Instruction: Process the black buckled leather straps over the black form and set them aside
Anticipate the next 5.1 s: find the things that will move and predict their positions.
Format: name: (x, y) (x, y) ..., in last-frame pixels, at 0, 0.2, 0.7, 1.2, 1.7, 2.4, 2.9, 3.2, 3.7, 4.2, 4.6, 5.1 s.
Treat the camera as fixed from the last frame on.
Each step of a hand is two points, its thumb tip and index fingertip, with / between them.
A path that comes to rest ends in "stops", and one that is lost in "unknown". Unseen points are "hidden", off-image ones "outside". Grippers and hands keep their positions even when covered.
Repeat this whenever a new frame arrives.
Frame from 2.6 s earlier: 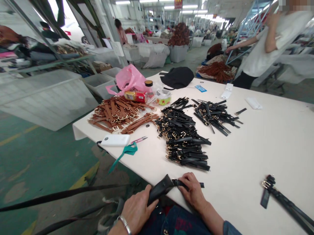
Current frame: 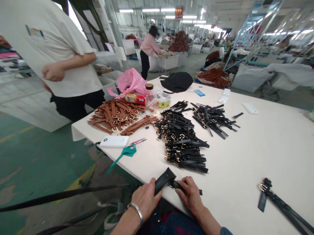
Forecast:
black handheld trimmer tool: (164, 180) (162, 183) (160, 185) (160, 188) (160, 186) (159, 192) (157, 192) (159, 193) (164, 194) (169, 197) (172, 196) (173, 195)
black buckled leather strap: (184, 187) (184, 188) (183, 189) (184, 191) (188, 192) (188, 194) (187, 194) (188, 194) (189, 194) (192, 197) stops
left hand: (159, 191)/(155, 185) (157, 194)/(152, 187) (156, 196)/(151, 188) (155, 201)/(151, 192) (153, 199)/(149, 191) (153, 205)/(151, 195) (151, 204)/(148, 197) (153, 206)/(150, 199) (158, 208)/(155, 199) (163, 209)/(160, 199) (166, 208)/(164, 197) (167, 207)/(164, 197)
right hand: (179, 190)/(176, 183) (180, 190)/(177, 183) (183, 192)/(180, 186) (181, 194)/(180, 189) (187, 191)/(183, 189) (182, 197)/(179, 192) (180, 196)/(173, 187) (180, 196)/(175, 185) (188, 199)/(186, 190) stops

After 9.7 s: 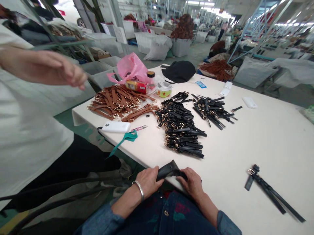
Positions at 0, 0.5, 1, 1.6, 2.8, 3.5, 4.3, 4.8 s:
black handheld trimmer tool: (167, 170) (163, 174) (163, 175) (167, 175) (164, 172) (170, 175) (172, 174) (170, 175)
black buckled leather strap: (183, 175) (182, 178) (182, 179) (185, 177) (190, 176) (193, 180) stops
left hand: (163, 180)/(158, 175) (156, 183)/(154, 175) (155, 184)/(153, 172) (162, 185)/(158, 179) (158, 182)/(154, 178) (166, 184)/(161, 179) stops
right hand: (180, 178)/(180, 173) (180, 179)/(179, 175) (177, 178)/(177, 174) (180, 179)/(181, 175) (187, 178)/(185, 174) (186, 181)/(186, 181) (183, 180)/(182, 173) (183, 180)/(182, 174)

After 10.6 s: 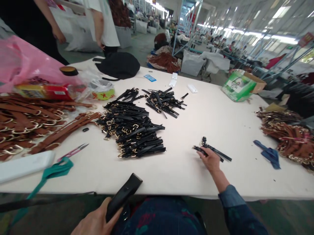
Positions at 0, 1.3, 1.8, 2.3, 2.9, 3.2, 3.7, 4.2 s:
black handheld trimmer tool: (125, 194) (124, 195) (122, 197) (126, 191) (126, 189) (125, 190) (141, 189) (143, 188)
black buckled leather strap: (202, 151) (213, 143) stops
black buckled leather strap: hidden hidden (160, 152) (168, 167) (153, 176) stops
left hand: (117, 208)/(112, 204) (118, 211)/(111, 211) (115, 213)/(109, 213) (121, 206)/(116, 204) (120, 205)/(114, 203) (120, 204)/(113, 203) (130, 206)/(129, 196) (130, 206)/(134, 189)

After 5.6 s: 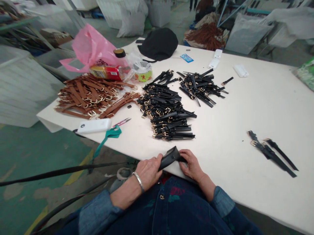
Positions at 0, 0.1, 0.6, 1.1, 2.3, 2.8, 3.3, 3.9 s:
black handheld trimmer tool: (168, 159) (162, 156) (154, 160) (143, 157) (143, 160) (144, 163) (145, 161) (150, 166)
black buckled leather strap: (182, 159) (179, 159) (179, 159) (169, 156) (169, 159) (168, 160) (172, 159) (175, 160)
left hand: (161, 169)/(161, 161) (156, 166)/(156, 160) (148, 171)/(148, 164) (136, 170)/(136, 163) (136, 173)/(138, 166) (137, 176)/(139, 168) (139, 174)/(138, 167) (144, 179)/(145, 171)
right hand: (181, 163)/(177, 156) (180, 163)/(177, 157) (174, 160)/(171, 156) (166, 158)/(166, 154) (166, 164)/(166, 158) (167, 165)/(158, 160) (165, 159)/(166, 158) (169, 162)/(169, 157)

